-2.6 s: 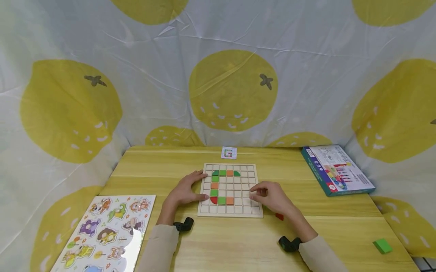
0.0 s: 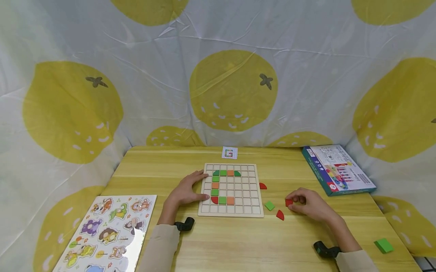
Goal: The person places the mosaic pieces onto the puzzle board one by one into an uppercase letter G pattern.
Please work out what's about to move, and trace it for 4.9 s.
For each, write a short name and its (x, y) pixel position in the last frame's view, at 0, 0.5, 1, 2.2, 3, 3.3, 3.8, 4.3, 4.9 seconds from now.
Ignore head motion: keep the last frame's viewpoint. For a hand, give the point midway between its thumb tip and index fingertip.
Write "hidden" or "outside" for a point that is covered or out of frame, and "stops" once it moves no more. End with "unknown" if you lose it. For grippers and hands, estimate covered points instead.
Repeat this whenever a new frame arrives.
red quarter-circle mosaic piece: (289, 202) (282, 199) (268, 197) (242, 199) (238, 200) stops
right hand: (284, 204) (276, 201) (261, 199) (236, 202) (233, 203) (234, 202) (240, 199) (256, 200) (264, 204)

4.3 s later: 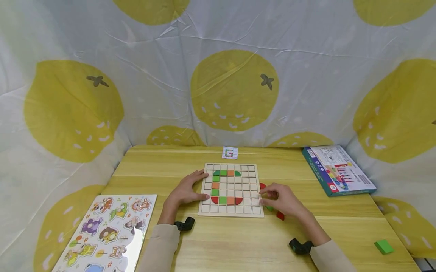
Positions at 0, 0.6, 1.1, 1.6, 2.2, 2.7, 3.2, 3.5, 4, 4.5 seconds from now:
green square mosaic piece: (269, 207) (269, 207) (271, 204) (270, 199) (264, 192) (252, 191) (243, 191) (239, 192) stops
right hand: (256, 200) (264, 204) (268, 205) (268, 202) (262, 196) (249, 194) (240, 194) stops

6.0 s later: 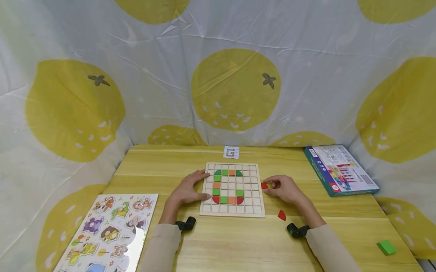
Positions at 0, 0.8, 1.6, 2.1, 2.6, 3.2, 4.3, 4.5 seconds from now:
red quarter-circle mosaic piece: (264, 186) (264, 185) (257, 183) (245, 184) (240, 184) stops
right hand: (261, 187) (260, 187) (252, 186) (241, 188) (235, 187) (234, 187) (251, 189) (257, 191)

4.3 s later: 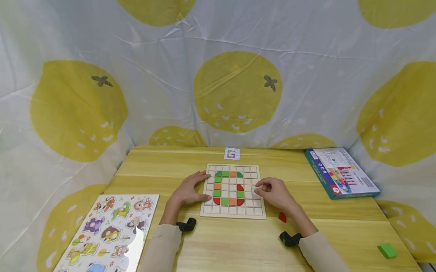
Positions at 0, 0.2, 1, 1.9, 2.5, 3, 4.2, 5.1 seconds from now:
red quarter-circle mosaic piece: (282, 217) (282, 217) (283, 218) (284, 205) (282, 198) (283, 197) (262, 185) (237, 186)
right hand: (251, 190) (258, 193) (274, 208) (280, 207) (278, 199) (281, 200) (259, 188) (234, 188)

